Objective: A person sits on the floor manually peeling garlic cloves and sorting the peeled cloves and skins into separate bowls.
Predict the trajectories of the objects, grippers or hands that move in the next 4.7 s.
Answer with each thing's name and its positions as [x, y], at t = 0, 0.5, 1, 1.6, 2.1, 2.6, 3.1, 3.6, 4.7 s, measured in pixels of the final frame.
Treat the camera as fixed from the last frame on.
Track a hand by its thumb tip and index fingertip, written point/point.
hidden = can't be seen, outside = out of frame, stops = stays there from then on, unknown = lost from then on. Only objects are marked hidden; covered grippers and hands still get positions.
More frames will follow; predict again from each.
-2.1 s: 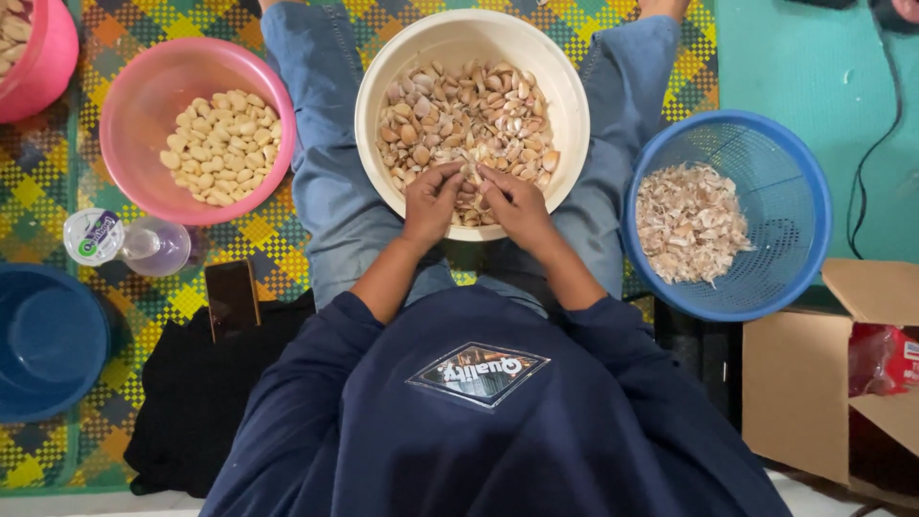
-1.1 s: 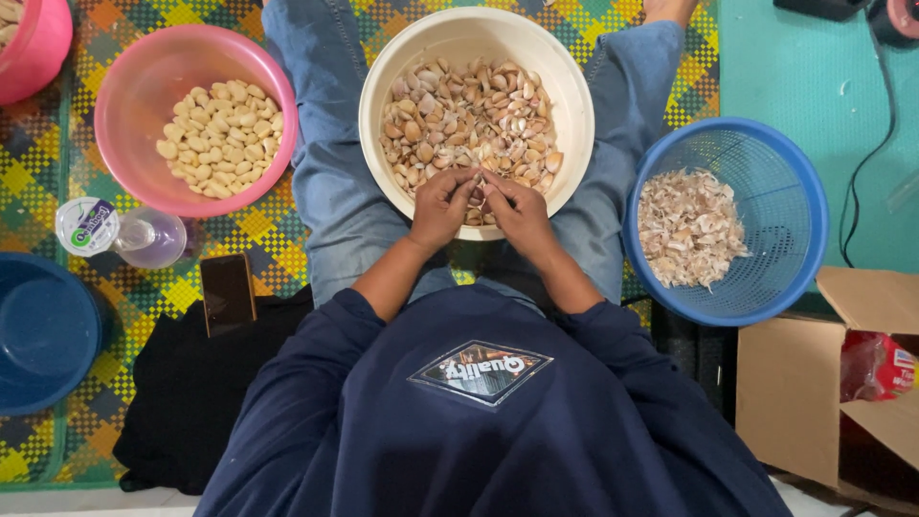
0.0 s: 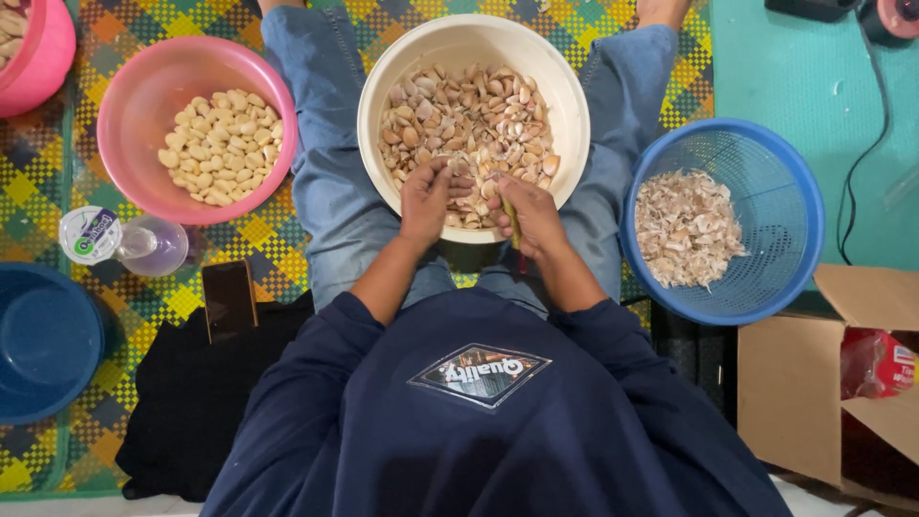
garlic clove: [458, 169] [473, 176] [475, 180] [478, 183] [480, 185] [480, 183] [476, 186] [474, 182] [468, 178]
left hand: [444, 168]/[454, 160] [465, 178]/[467, 163] [466, 180]/[470, 173] [469, 183]/[475, 177] [470, 186]/[476, 180] [469, 180]/[473, 171] [470, 185]/[470, 173] [475, 191]/[471, 172] [465, 183]/[464, 166]
right hand: [500, 182]/[496, 172] [487, 190]/[486, 172] [489, 193]/[485, 175] [490, 192]/[487, 178] [495, 194]/[485, 179] [492, 191]/[489, 178] [486, 197]/[476, 182] [504, 183]/[500, 168] [479, 197]/[474, 177]

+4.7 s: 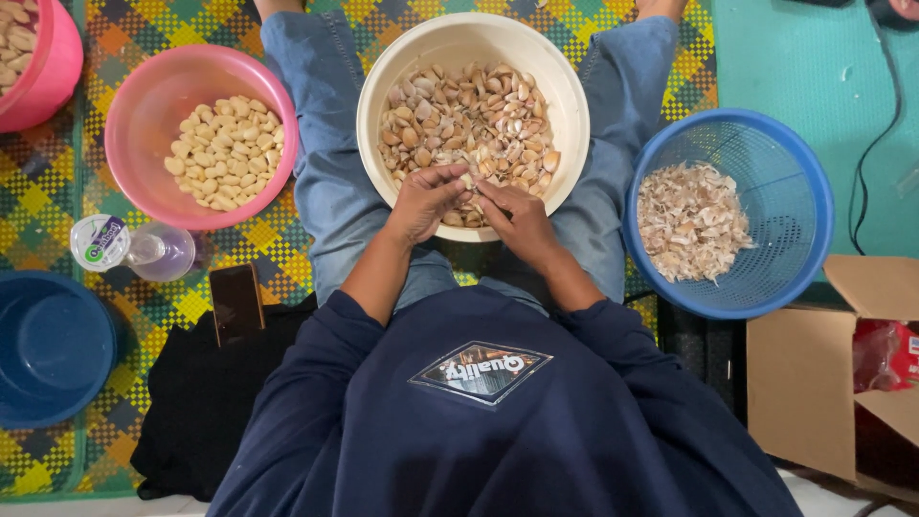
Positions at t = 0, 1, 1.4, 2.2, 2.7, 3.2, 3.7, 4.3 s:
piece of garlic skin: hidden hidden [485, 186] [524, 154] [733, 159] [738, 169] [749, 171] [750, 168]
right hand: [478, 198]/[472, 179] [477, 199]/[471, 184] [489, 189]/[486, 173] [521, 170]/[517, 160] [736, 182]/[724, 181] [731, 182]/[745, 225] [746, 176]/[745, 226] [733, 196]/[742, 222]

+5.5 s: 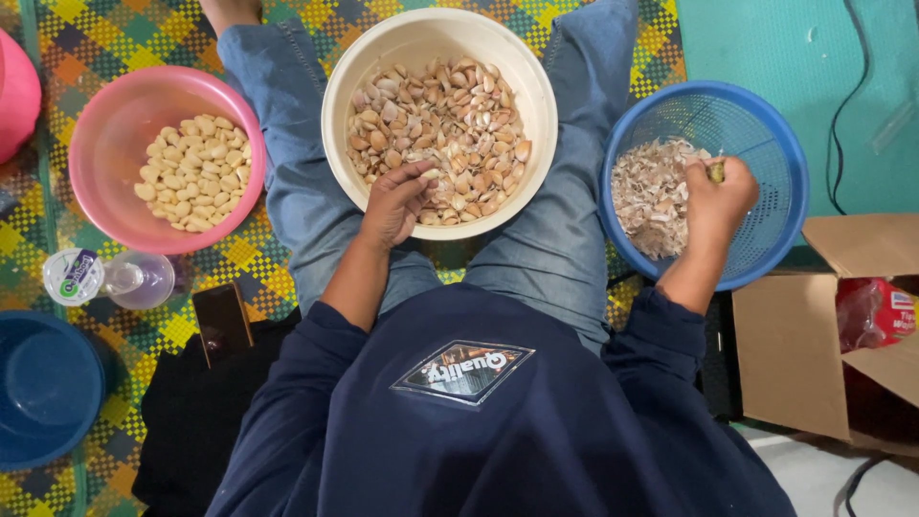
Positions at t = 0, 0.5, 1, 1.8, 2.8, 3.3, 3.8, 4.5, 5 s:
garlic clove: [431, 174] [433, 175] [438, 179] [441, 185] stops
left hand: [427, 181]/[430, 163] [430, 183]/[434, 164] [436, 187]/[434, 168] [439, 193]/[439, 174] [441, 193]/[440, 177] [447, 193]/[443, 178] [448, 192]/[443, 175] stops
right hand: [697, 165]/[706, 185] [709, 153]/[738, 138] [546, 173]/[538, 151] [458, 199]/[449, 176] [456, 196]/[451, 179] [461, 194]/[455, 179] [462, 194]/[456, 180] [458, 200]/[454, 182] [453, 200]/[449, 181]

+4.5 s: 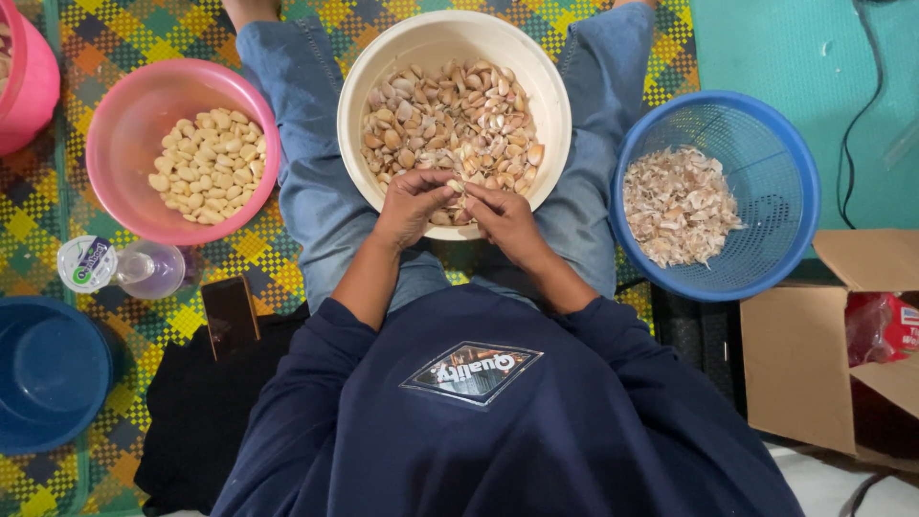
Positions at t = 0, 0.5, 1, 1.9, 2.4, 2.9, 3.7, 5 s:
small knife with yellow-green handle: hidden hidden hidden [470, 215] [480, 210] hidden hidden [625, 181]
right hand: [468, 201]/[464, 182] [463, 200]/[460, 181] [468, 199]/[464, 184] [467, 200]/[463, 186] [480, 190]/[478, 176] [466, 200]/[463, 183] [469, 197]/[464, 181] [634, 148]/[642, 122]

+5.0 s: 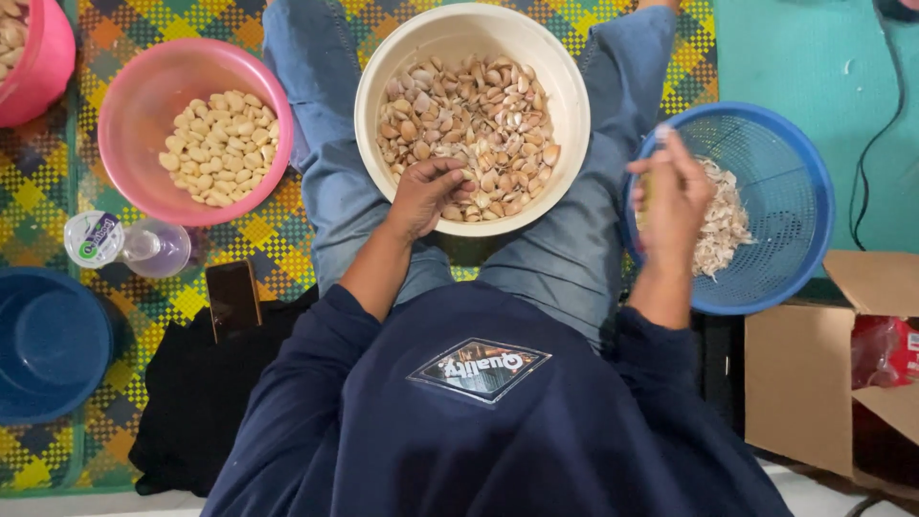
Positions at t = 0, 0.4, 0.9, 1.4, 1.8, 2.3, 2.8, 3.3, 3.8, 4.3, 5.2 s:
small knife with yellow-green handle: [646, 187] [745, 188] [742, 191] [752, 193] hidden hidden hidden hidden hidden hidden hidden
piece of garlic skin: [662, 132] [746, 165] hidden hidden hidden hidden hidden hidden hidden hidden hidden
left hand: [460, 175]/[461, 165] [459, 178]/[463, 157] [458, 177]/[459, 154] [458, 181]/[462, 168] [458, 178]/[466, 162] [459, 176]/[462, 160] [465, 178]/[466, 165] [471, 185]/[468, 166] [472, 187]/[469, 167] [472, 187]/[468, 171] [478, 192]/[474, 171]
right hand: [659, 154]/[668, 128] [732, 171]/[726, 195] [729, 186]/[728, 194] [743, 191]/[739, 191] [731, 177]/[740, 156] [490, 188]/[483, 169] [482, 194]/[475, 173] [484, 196]/[475, 177] stops

